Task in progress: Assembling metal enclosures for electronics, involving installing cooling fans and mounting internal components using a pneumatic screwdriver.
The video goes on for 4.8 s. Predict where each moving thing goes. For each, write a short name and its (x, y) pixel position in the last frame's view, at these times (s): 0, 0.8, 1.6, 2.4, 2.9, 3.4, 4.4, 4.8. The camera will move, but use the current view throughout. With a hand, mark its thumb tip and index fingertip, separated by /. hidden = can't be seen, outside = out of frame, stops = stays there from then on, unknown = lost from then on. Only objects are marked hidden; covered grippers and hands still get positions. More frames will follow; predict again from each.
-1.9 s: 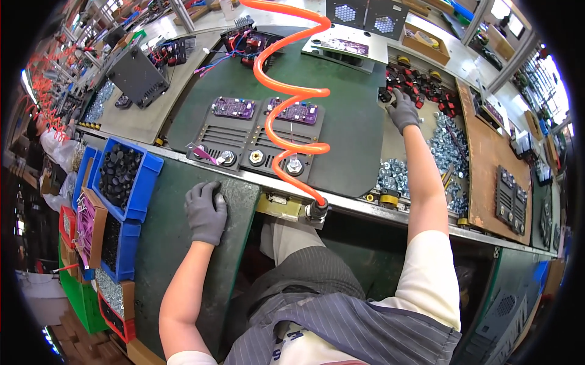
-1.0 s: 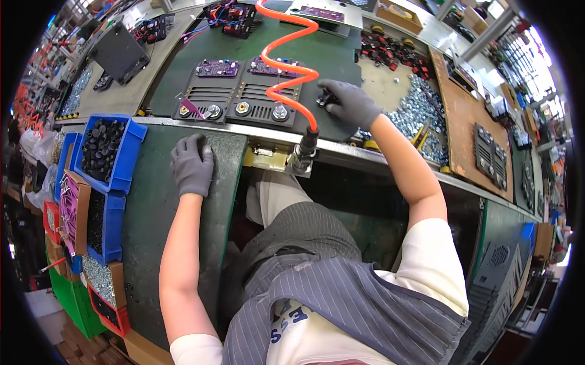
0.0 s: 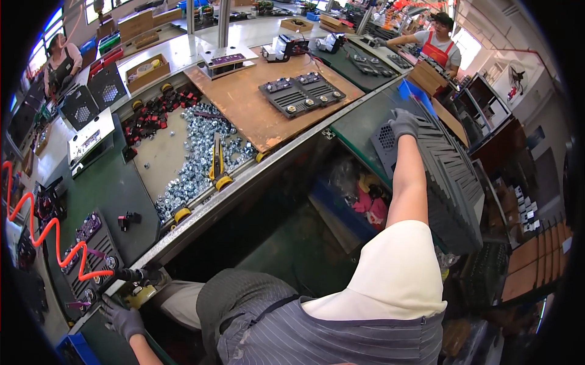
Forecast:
grey vented metal enclosure panel: (388, 146) (362, 144) (108, 268) outside outside outside outside outside
grey vented metal enclosure panel: hidden (367, 143) (133, 228) outside (138, 354) (135, 358) stops
left hand: (129, 313)/(103, 295) (132, 311)/(105, 292) (149, 310)/(123, 291) unknown
right hand: (392, 120)/(401, 109) (362, 128)/(373, 123) (225, 243)/(204, 224) (154, 348)/(163, 344) (142, 327)/(124, 311) (89, 361)/(70, 344) (84, 355)/(72, 345) (80, 350)/(75, 350)

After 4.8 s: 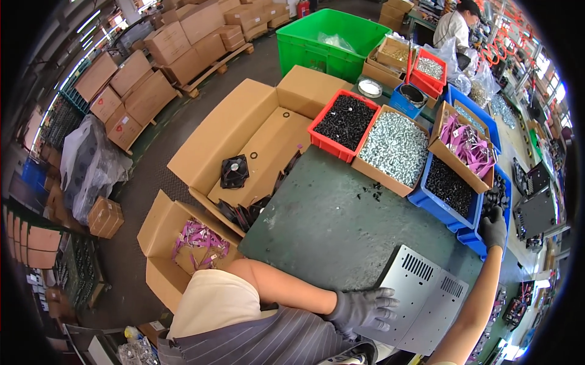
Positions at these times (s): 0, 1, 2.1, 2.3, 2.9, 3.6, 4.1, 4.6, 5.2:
handful of black rubber feet: (494, 203) (499, 237) (425, 299) (425, 298) (421, 287) (422, 295) (422, 295) (422, 295) (426, 299)
left hand: (352, 340)/(390, 329) (351, 339)/(384, 329) (412, 298)/(430, 284) (408, 293)/(425, 282) (413, 288)/(425, 279) (427, 268)/(429, 265) (429, 269)/(433, 267) (433, 264)/(437, 262) (408, 302)/(415, 296)
right hand: (490, 219)/(494, 210) (509, 237)/(512, 235) (413, 322)/(444, 307) (413, 326)/(436, 313) (422, 294)/(430, 287) (466, 274)/(467, 269) (486, 228)/(485, 217) (438, 301)/(439, 288) (424, 314)/(432, 305)

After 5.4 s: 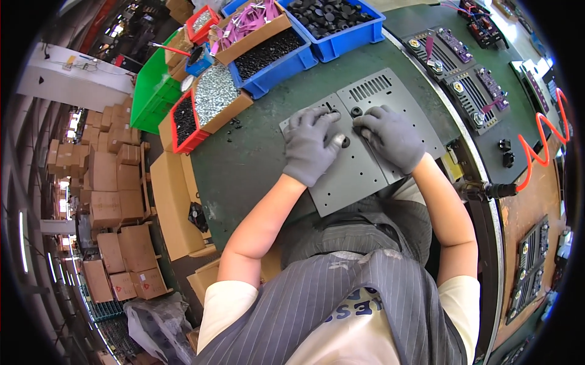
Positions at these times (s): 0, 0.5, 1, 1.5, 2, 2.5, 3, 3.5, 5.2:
pneumatic screwdriver with orange coiled hose: (483, 191) (483, 191) (483, 191) (477, 191) (476, 187) (479, 188) (514, 135) (486, 91) (478, 98)
left hand: (339, 136)/(336, 121) (317, 132)/(319, 121) (315, 121)/(311, 111) (298, 131)/(293, 116) (294, 132)/(294, 122) (295, 132)/(296, 122) (295, 132)/(297, 123) (278, 130)/(279, 122) (186, 95)/(187, 88)
right hand: (369, 134)/(362, 125) (377, 137)/(374, 120) (442, 203)/(441, 195) (471, 204)/(482, 191) (469, 200)/(482, 186) (471, 194)/(479, 184) (508, 126)/(521, 108) (476, 98)/(483, 78) (468, 97)/(477, 82)

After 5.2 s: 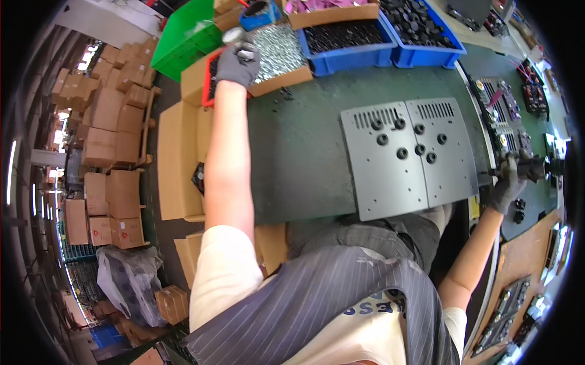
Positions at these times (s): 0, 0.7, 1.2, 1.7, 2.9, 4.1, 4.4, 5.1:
pneumatic screwdriver with orange coiled hose: (526, 169) (511, 185) (489, 203) (494, 170) (369, 59) (494, 169) (487, 187) (496, 164)
round black rubber foot: (377, 124) (377, 124) (377, 124) (377, 124) (357, 122) stops
handful of silver screws: (245, 55) (379, 182) (391, 201) (388, 202) hidden (371, 174) (380, 180) (394, 179)
left hand: (241, 40)/(244, 34) (386, 159)/(398, 161) (400, 180)/(416, 185) (405, 172)/(418, 189) (360, 126)/(358, 117) (380, 153)/(397, 150) (387, 159)/(405, 159) (413, 154)/(427, 161)
right hand: (512, 158)/(521, 148) (525, 193)/(522, 144) (494, 219)/(507, 159) (510, 176)/(497, 132) (349, 76)/(347, 65) (491, 175)/(496, 123) (484, 201)/(498, 146) (511, 163)/(503, 137)

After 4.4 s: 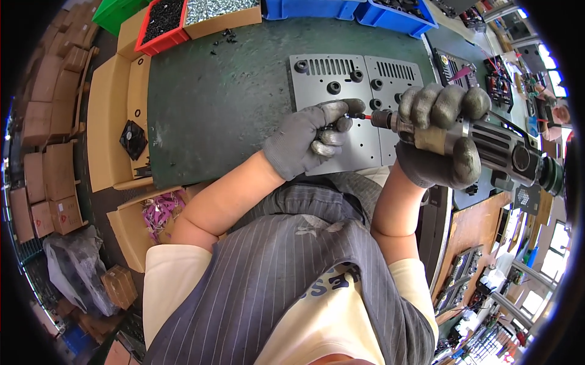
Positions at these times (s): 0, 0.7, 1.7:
pneumatic screwdriver with orange coiled hose: (471, 141) (465, 125) (456, 56)
round black rubber foot: (356, 76) (356, 76) (355, 59)
handful of silver screws: (329, 130) (345, 129) hidden
left hand: (340, 106)/(359, 109) (369, 103)/(383, 114) (354, 61)/(351, 53)
right hand: (466, 156)/(485, 101) (482, 127)/(473, 101) (443, 46)/(441, 32)

